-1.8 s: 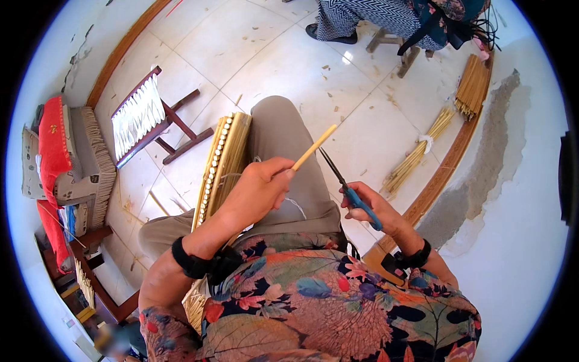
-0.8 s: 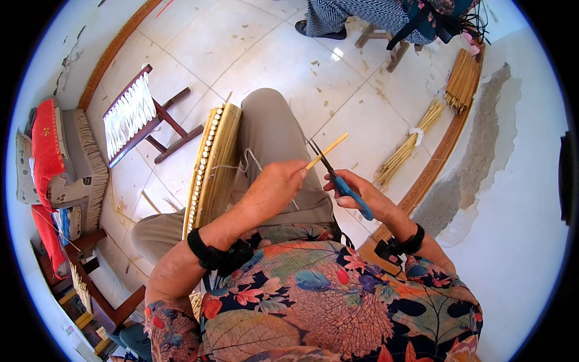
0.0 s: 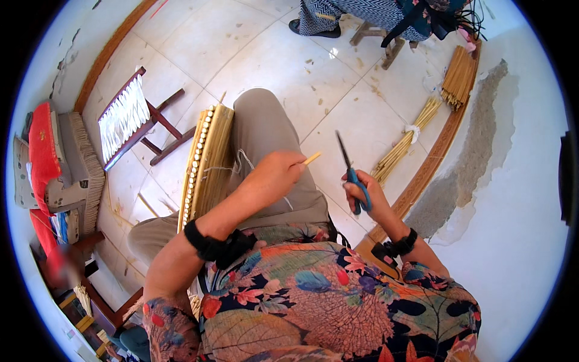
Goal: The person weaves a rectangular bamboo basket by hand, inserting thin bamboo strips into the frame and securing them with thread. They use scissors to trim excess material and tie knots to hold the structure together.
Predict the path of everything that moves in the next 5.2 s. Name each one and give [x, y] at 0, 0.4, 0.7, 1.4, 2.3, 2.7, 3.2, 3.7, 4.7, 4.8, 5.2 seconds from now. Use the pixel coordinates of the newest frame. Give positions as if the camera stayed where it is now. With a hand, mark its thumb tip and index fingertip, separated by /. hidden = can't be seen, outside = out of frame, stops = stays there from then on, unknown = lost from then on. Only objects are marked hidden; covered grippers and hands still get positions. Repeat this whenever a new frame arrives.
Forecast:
blue-handled scissors: [351, 174] [338, 169] [332, 172] [338, 180] stops
long thin bamboo strip: [308, 160] [212, 211] [199, 212] [191, 213] [179, 256] [186, 255] [189, 252] [196, 253] [164, 232] [163, 233] [180, 241]
woven bamboo basket panel: [207, 165] [207, 165] [211, 176] [213, 183] [222, 168] [223, 167] [223, 174] [227, 176] [212, 180] [210, 181] [214, 178]
left hand: [302, 167]/[305, 168] [207, 225]/[214, 219] [193, 234]/[191, 221] [190, 226]/[186, 213] [200, 203]/[196, 188] [207, 201]/[202, 184] [215, 213]/[200, 192] [225, 218]/[206, 194] [192, 205]/[178, 176] [192, 204]/[180, 177] [212, 201]/[197, 178]
right hand: [343, 187]/[344, 181] [342, 180]/[345, 174] [338, 179]/[340, 173] [339, 138]/[338, 131] [220, 158]/[195, 160] [223, 171]/[199, 171] [226, 169]/[208, 171] [240, 166]/[210, 152] [222, 159]/[191, 153] [223, 159]/[194, 153] [239, 161]/[210, 155]

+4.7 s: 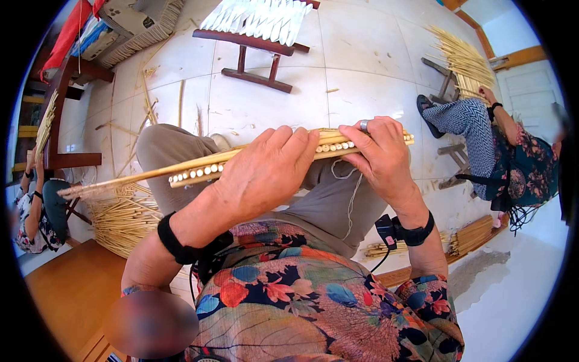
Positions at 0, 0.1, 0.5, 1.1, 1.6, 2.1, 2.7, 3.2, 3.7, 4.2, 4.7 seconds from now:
long thin bamboo strip: [226, 157] [220, 155] [215, 172] [209, 178] [243, 171] [244, 167] [242, 166] [245, 166] [233, 162] [206, 139] [190, 126]
woven bamboo basket panel: [289, 149] [284, 147] [274, 144] [271, 147] [299, 136] [305, 136] [302, 136] [301, 134] [314, 134] [306, 125] [294, 116]
needle with white thread: [355, 192] [355, 192] [355, 192] [355, 192] [355, 192] [356, 187] [377, 192] [377, 192] [377, 192] [371, 182] [366, 172]
left hand: [291, 167]/[311, 133] [289, 165]/[307, 133] [298, 176]/[308, 146] [309, 180]/[318, 150] [297, 181]/[312, 147] [293, 174]/[310, 143] [294, 169]/[310, 140] [303, 166]/[316, 138] [296, 165]/[311, 135] [290, 127]/[297, 100] [283, 103]/[287, 80]
right hand: [347, 157]/[342, 131] [343, 157]/[338, 131] [344, 167]/[337, 142] [346, 171]/[341, 146] [375, 175]/[376, 166] [358, 201]/[358, 190] [331, 167]/[327, 142] [330, 164]/[328, 144] [348, 223]/[347, 213] [330, 243]/[325, 235] [338, 244]/[336, 239]

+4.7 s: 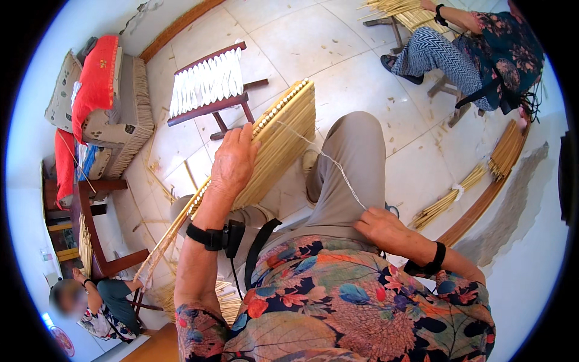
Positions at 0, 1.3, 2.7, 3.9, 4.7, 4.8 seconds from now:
long thin bamboo strip: [197, 196] [164, 226] [147, 286] [180, 251] [198, 229] [197, 228]
woven bamboo basket panel: [270, 149] [260, 151] [232, 177] [264, 175] [282, 164] [280, 163]
needle with white thread: [335, 164] [277, 134] [228, 165] [265, 181] [286, 149] [287, 145]
left hand: [255, 144]/[248, 126] [227, 148]/[216, 121] [201, 178]/[183, 147] [247, 182]/[227, 151] [258, 175]/[245, 145] [255, 174]/[243, 144]
right hand: [366, 233]/[362, 230] [303, 133]/[298, 123] [270, 134]/[243, 123] [305, 154]/[290, 141] [316, 157]/[308, 145] [313, 154]/[304, 142]

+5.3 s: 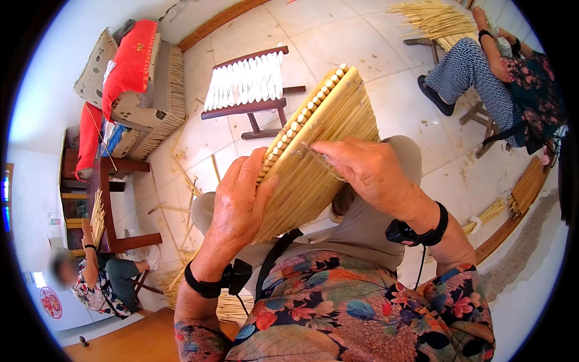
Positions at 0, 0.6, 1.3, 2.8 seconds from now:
long thin bamboo strip: [197, 260] [191, 268] [213, 243] [260, 228]
woven bamboo basket panel: [303, 172] [299, 174] [308, 170] [321, 179]
needle with white thread: [318, 157] [315, 159] [329, 170] [357, 198]
left hand: [272, 179]/[266, 149] [271, 181]/[262, 151] [283, 188]/[270, 156] [314, 214]/[311, 181]
right hand: [327, 163]/[316, 146] [325, 162]/[313, 146] [334, 165]/[327, 154] [359, 200]/[353, 187]

